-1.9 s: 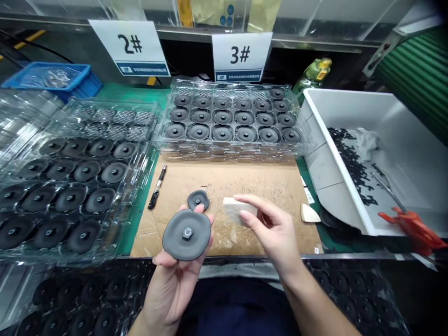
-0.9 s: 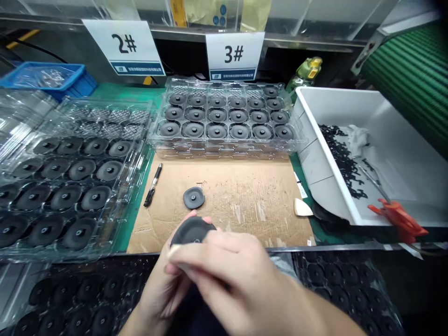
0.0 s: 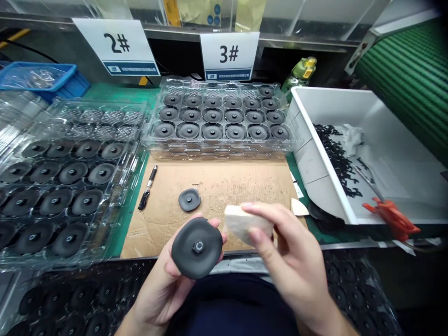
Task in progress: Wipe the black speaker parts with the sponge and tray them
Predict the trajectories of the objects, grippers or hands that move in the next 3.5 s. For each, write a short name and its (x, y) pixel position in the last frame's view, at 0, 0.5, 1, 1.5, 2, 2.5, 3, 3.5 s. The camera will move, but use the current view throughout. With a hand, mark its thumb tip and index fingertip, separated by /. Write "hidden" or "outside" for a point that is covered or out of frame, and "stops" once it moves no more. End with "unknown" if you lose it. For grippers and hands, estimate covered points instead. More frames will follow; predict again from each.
black speaker part: (197, 248) (187, 234) (185, 242) (192, 248) (203, 249) (214, 276) (210, 262) hidden
white wedge sponge: (245, 224) (201, 231) (236, 261) (196, 280) (217, 234) (186, 238) (224, 223) (188, 320)
left hand: (175, 260)/(197, 221) (180, 244)/(184, 210) (169, 257)/(185, 213) (197, 255)/(199, 225) (189, 258)/(198, 221) (202, 250)/(226, 244) (196, 252)/(228, 234) (207, 252)/(217, 264)
right hand: (243, 233)/(235, 211) (217, 246)/(197, 224) (236, 255)/(228, 246) (201, 279)/(175, 268) (228, 252)/(209, 234) (221, 254)/(196, 247) (234, 230)/(222, 224) outside/(186, 322)

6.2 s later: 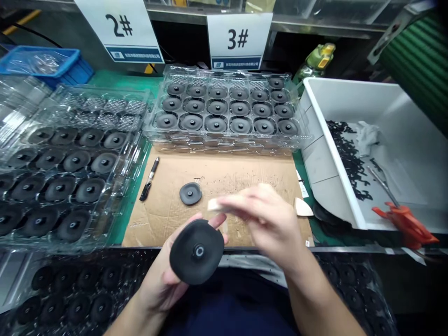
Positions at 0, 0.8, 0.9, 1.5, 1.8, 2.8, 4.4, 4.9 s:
black speaker part: (197, 252) (209, 252) (208, 255) (208, 294) (217, 295) outside hidden hidden
white wedge sponge: (216, 204) (236, 208) stops
left hand: (166, 274)/(197, 216) (212, 274)/(183, 220) (211, 275)/(184, 219) outside/(204, 221) outside/(213, 227) unknown
right hand: (239, 215)/(217, 212) (235, 229)/(229, 219) (233, 242)/(229, 228) (227, 313)/(217, 304) (236, 320)/(235, 306) outside (286, 247)/(269, 239) outside

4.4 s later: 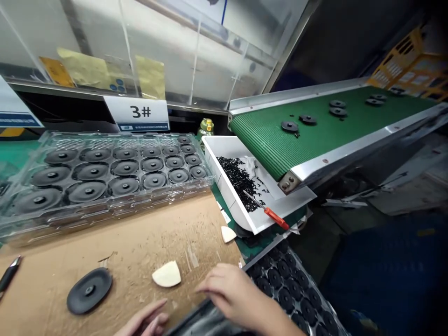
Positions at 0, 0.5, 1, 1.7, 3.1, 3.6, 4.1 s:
black speaker part: (289, 127) (265, 139) (234, 155) outside outside outside outside
white wedge sponge: (167, 274) (167, 274) (167, 274) (167, 274) (167, 274) (167, 275) (129, 307)
right hand: (210, 291)/(195, 292) (276, 127)/(280, 111) (235, 173)/(231, 125) outside/(151, 292) (144, 331)/(142, 305) (163, 283)/(160, 264) (136, 312)/(120, 294)

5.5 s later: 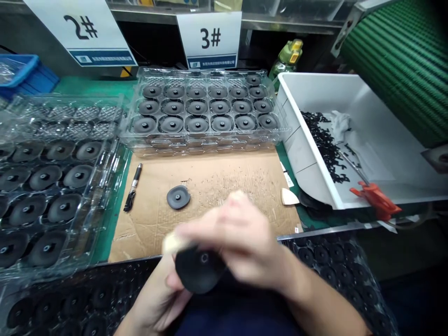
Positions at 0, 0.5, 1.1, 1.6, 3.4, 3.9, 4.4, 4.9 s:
black speaker part: (201, 264) (193, 245) (192, 232) (176, 243) hidden (184, 261) (170, 263) hidden
white wedge sponge: (175, 243) (230, 214) (230, 214) (158, 260) (169, 239) (225, 220) (159, 229) (151, 272)
left hand: (190, 266)/(206, 226) (170, 252)/(191, 215) (178, 238)/(192, 211) (170, 254)/(182, 219) unknown
right hand: (212, 237)/(187, 229) (230, 222)/(227, 205) (226, 224)/(217, 207) (181, 280)/(158, 261) (204, 235)/(175, 235) (227, 223)/(217, 213) (177, 261)/(158, 236) (195, 265)/(164, 268)

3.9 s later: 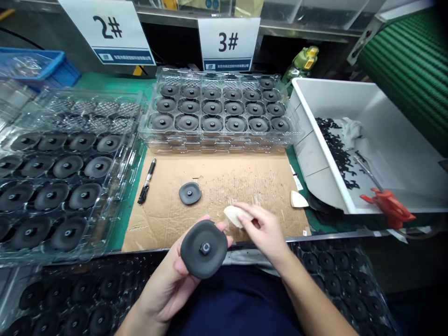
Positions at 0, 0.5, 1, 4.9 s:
black speaker part: (204, 249) (193, 249) hidden (190, 234)
white wedge sponge: (237, 216) (184, 214) (176, 253) (170, 244)
left hand: (190, 257)/(208, 220) (195, 248)/(202, 219) unknown
right hand: (239, 218)/(230, 208) (206, 245)/(188, 222) (225, 249)/(195, 251) (196, 268)/(169, 249)

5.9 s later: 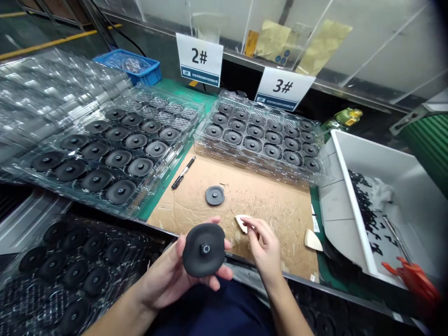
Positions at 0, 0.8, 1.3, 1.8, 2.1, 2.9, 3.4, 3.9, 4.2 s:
black speaker part: (204, 249) (203, 276) (41, 297) hidden hidden hidden hidden hidden hidden
black speaker part: (215, 195) (215, 195) (215, 195) (215, 195) (215, 195) (235, 195) (241, 197) (227, 198) (219, 207)
white wedge sponge: (243, 222) (246, 224) (246, 224) (246, 224) (246, 224) hidden hidden (244, 212) (252, 202)
left hand: (184, 235)/(217, 220) (194, 292)/(203, 259) (43, 304)/(47, 297) (30, 326)/(39, 306) (157, 251)/(172, 242) (231, 202)/(227, 175) (245, 182)/(248, 178) (226, 185)/(228, 183) (219, 196)/(219, 194)
right hand: (250, 228)/(241, 222) (215, 283)/(211, 284) (199, 266)/(199, 262) (196, 258)/(194, 260) (200, 248)/(197, 254) (245, 188)/(237, 188) (253, 189)/(239, 201) (243, 220)/(248, 204) (253, 206)/(251, 197)

